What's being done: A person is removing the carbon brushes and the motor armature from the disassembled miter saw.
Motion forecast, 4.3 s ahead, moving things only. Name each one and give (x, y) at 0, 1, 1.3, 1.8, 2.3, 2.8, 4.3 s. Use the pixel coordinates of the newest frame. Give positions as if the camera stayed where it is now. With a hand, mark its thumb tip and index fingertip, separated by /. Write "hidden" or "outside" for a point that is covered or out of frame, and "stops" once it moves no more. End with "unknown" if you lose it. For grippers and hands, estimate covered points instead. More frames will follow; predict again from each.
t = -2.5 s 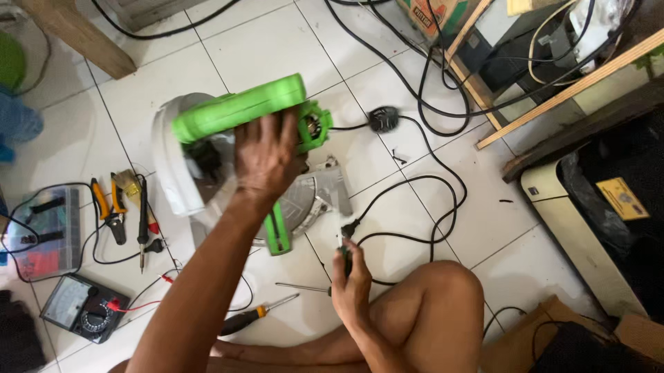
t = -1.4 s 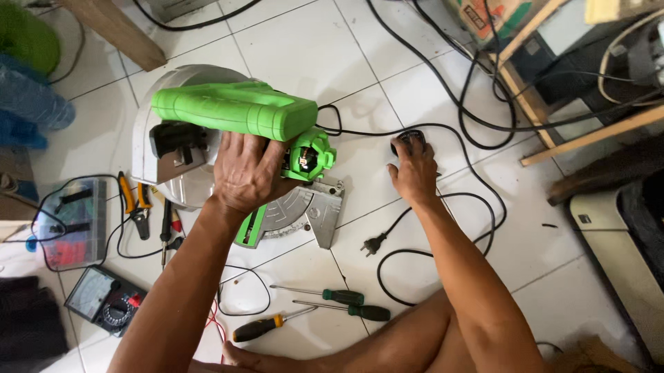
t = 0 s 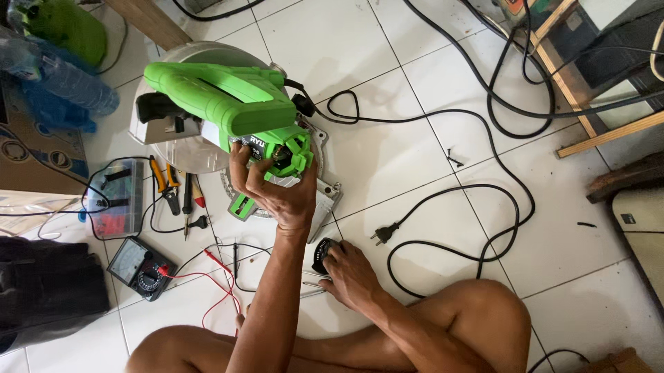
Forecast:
green and silver miter saw: (230, 143) (230, 144) (231, 144) (221, 142) (198, 130) (209, 131) (239, 152)
round black motor end cap: (326, 255) (327, 258) (327, 258) (326, 259) (323, 260) (325, 260) (324, 275)
left hand: (300, 149)/(269, 159) (297, 151)/(261, 152) (301, 136)/(254, 136) (277, 138)/(234, 132) (268, 135)/(206, 115) (270, 136)/(215, 118) (318, 135)/(272, 141)
right hand: (319, 283)/(330, 266) (319, 282)/(327, 266) (320, 284)/(327, 267) (321, 283)/(328, 267) (322, 284)/(328, 269) (321, 285)/(330, 273) (329, 299)/(341, 290)

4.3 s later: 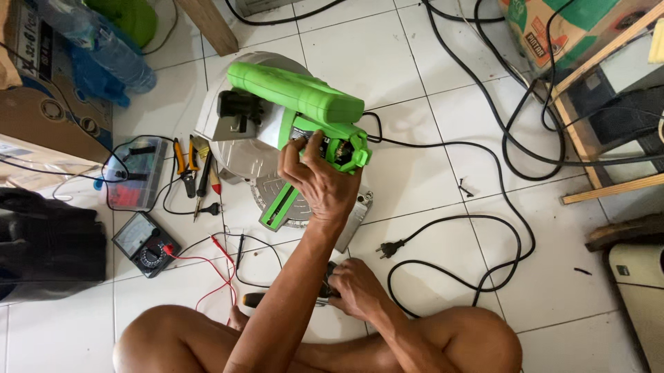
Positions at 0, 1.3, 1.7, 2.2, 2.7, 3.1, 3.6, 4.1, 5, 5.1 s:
green and silver miter saw: (282, 142) (294, 146) (296, 146) (295, 146) (291, 146) (290, 145) (288, 147) (287, 145) (279, 144) (279, 144)
left hand: (355, 139)/(316, 136) (347, 170)/(328, 141) (352, 168)/(328, 141) (351, 165)/(328, 141) (356, 167)/(324, 140) (356, 168)/(323, 142) (353, 167)/(322, 142) (352, 164)/(322, 141) (342, 162)/(318, 141) (341, 161)/(319, 141)
right hand: (329, 302)/(342, 295) (328, 301)/(336, 292) (327, 300)/(337, 293) (326, 298)/(335, 291) (374, 189)/(374, 188) (361, 157)/(357, 145) (364, 164)/(358, 156) (360, 162)/(348, 154) (346, 150)/(345, 149) (345, 150)/(344, 148)

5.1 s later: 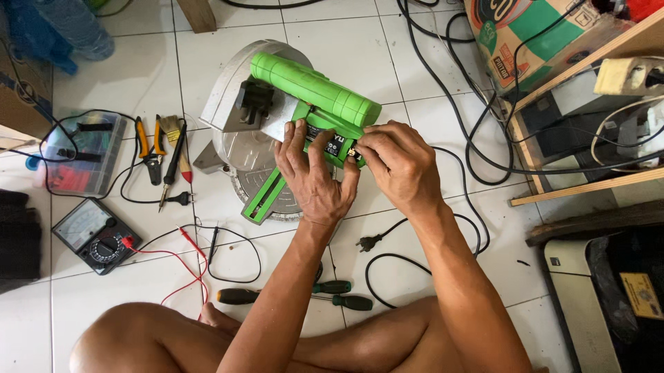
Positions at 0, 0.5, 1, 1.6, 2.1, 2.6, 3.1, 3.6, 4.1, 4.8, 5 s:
green and silver miter saw: (290, 132) (290, 132) (288, 133) (293, 129) (282, 118) (278, 114) (278, 116) (278, 114) (277, 114) (280, 122) (280, 122)
left hand: (352, 155)/(332, 133) (352, 158)/(329, 133) (353, 174)/(326, 140) (262, 215)/(238, 211) (239, 196)/(217, 183) (245, 189)/(221, 174) (303, 204)/(265, 187) (308, 221)/(285, 194) (307, 221)/(284, 195) (284, 202)/(268, 187) (280, 201)/(266, 188)
right hand: (360, 143)/(361, 142) (363, 141)/(363, 142) (373, 250)/(382, 233) (369, 251)/(375, 234) (371, 250)/(372, 232) (371, 248)/(371, 232) (370, 247)/(372, 232) (371, 248)/(371, 231) (353, 252)/(357, 242) (332, 304)/(332, 283) (332, 304)/(333, 287)

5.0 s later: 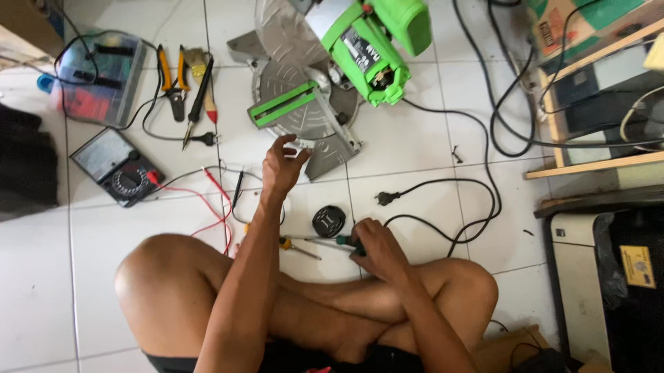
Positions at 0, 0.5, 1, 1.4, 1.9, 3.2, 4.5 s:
green-handled screwdriver: (348, 249) (348, 249) (352, 253) (377, 234) (401, 224) (432, 153) (435, 148)
left hand: (309, 151)/(294, 137) (313, 150)/(301, 139) (313, 150)/(301, 139) (343, 168)/(348, 153) (341, 129)/(351, 142) (371, 38)/(388, 47) (365, 40)/(382, 47)
right hand: (352, 256)/(355, 240) (349, 255)/(351, 250) (352, 253)/(353, 250) (378, 234)/(367, 222) (406, 230)/(409, 218) (465, 153)/(443, 152) (446, 152)/(444, 145)

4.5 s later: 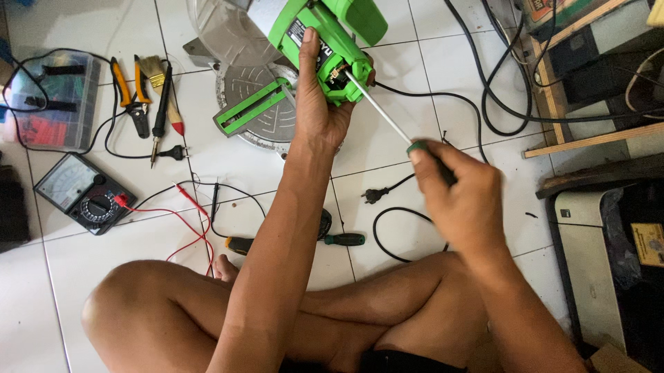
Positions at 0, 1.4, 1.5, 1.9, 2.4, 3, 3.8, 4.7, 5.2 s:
green-handled screwdriver: (412, 145) (413, 148) (415, 146) (414, 147) (414, 147) (412, 150) (411, 155) (422, 144) (424, 138)
left hand: (311, 33)/(337, 37) (445, 172)/(438, 150) (442, 172)/(437, 141) (445, 167)/(437, 142) (441, 165)/(438, 134) (437, 163)/(428, 136) (413, 153)/(388, 118) (366, 113)/(345, 72) (368, 116)/(347, 74)
right hand: (417, 154)/(417, 144) (504, 181)/(450, 199) (477, 182)/(440, 211) (451, 187)/(466, 173) (450, 195)/(471, 181) (446, 188)/(453, 182) (430, 181)/(442, 165) (441, 170)/(455, 155) (449, 160)/(460, 142)

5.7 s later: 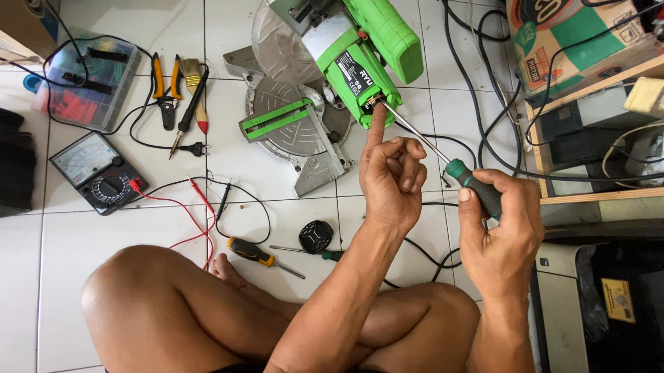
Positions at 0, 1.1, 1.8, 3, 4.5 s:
green-handled screwdriver: (451, 165) (461, 212) (486, 275) (426, 217) (409, 186)
left hand: (401, 144)/(382, 108) (376, 144)/(403, 140) (412, 223)/(405, 226) (343, 138)/(352, 139) (350, 68)/(376, 69)
right hand: (471, 185)/(480, 172) (484, 244)/(494, 230) (493, 298)/(502, 293) (444, 247)/(447, 231) (425, 211)/(430, 199)

